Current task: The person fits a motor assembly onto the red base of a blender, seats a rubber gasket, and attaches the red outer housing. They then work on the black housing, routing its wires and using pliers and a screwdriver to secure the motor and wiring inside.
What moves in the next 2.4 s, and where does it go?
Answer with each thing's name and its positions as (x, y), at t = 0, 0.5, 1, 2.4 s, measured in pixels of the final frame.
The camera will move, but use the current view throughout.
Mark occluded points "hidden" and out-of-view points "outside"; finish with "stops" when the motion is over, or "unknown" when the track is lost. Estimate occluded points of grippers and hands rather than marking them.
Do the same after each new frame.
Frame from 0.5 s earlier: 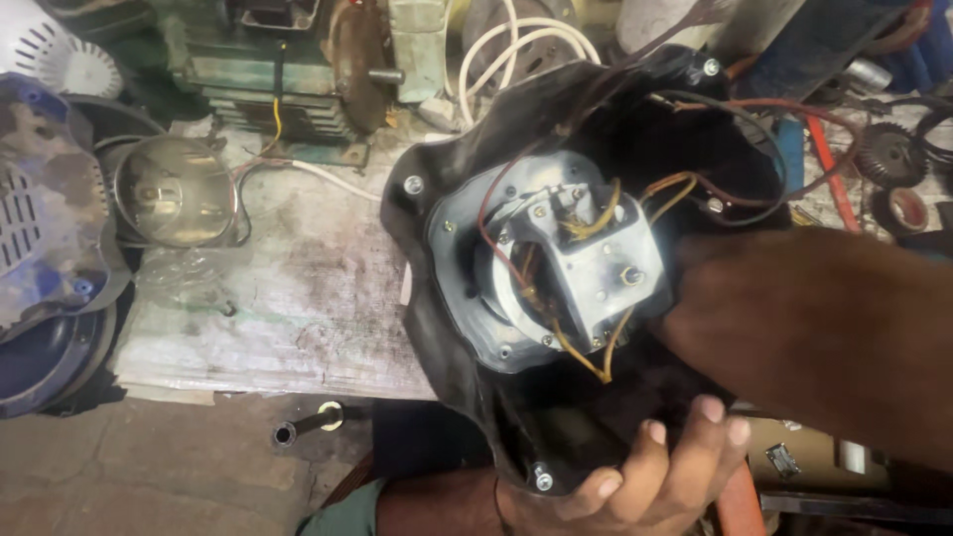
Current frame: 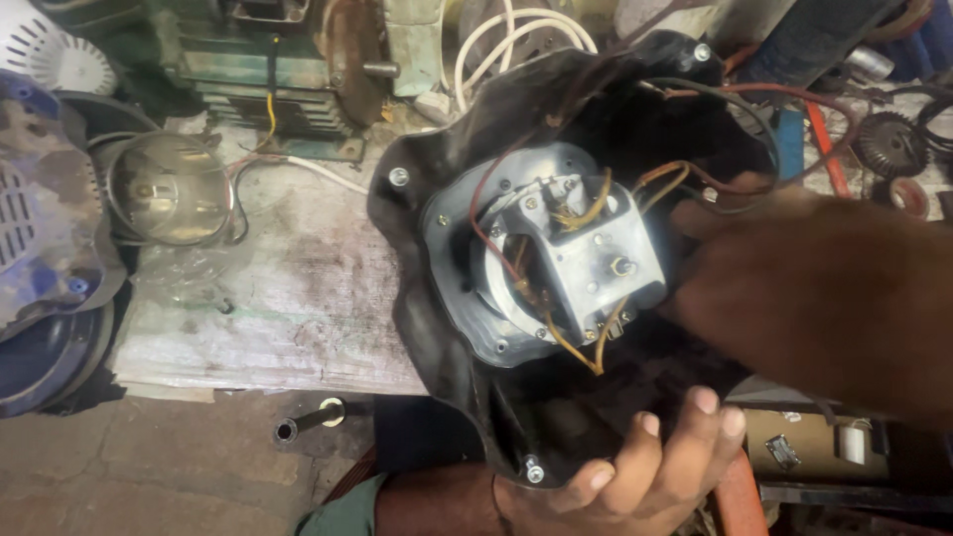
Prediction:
black blender housing with motor: (573, 265) (566, 264) (571, 263) (555, 254)

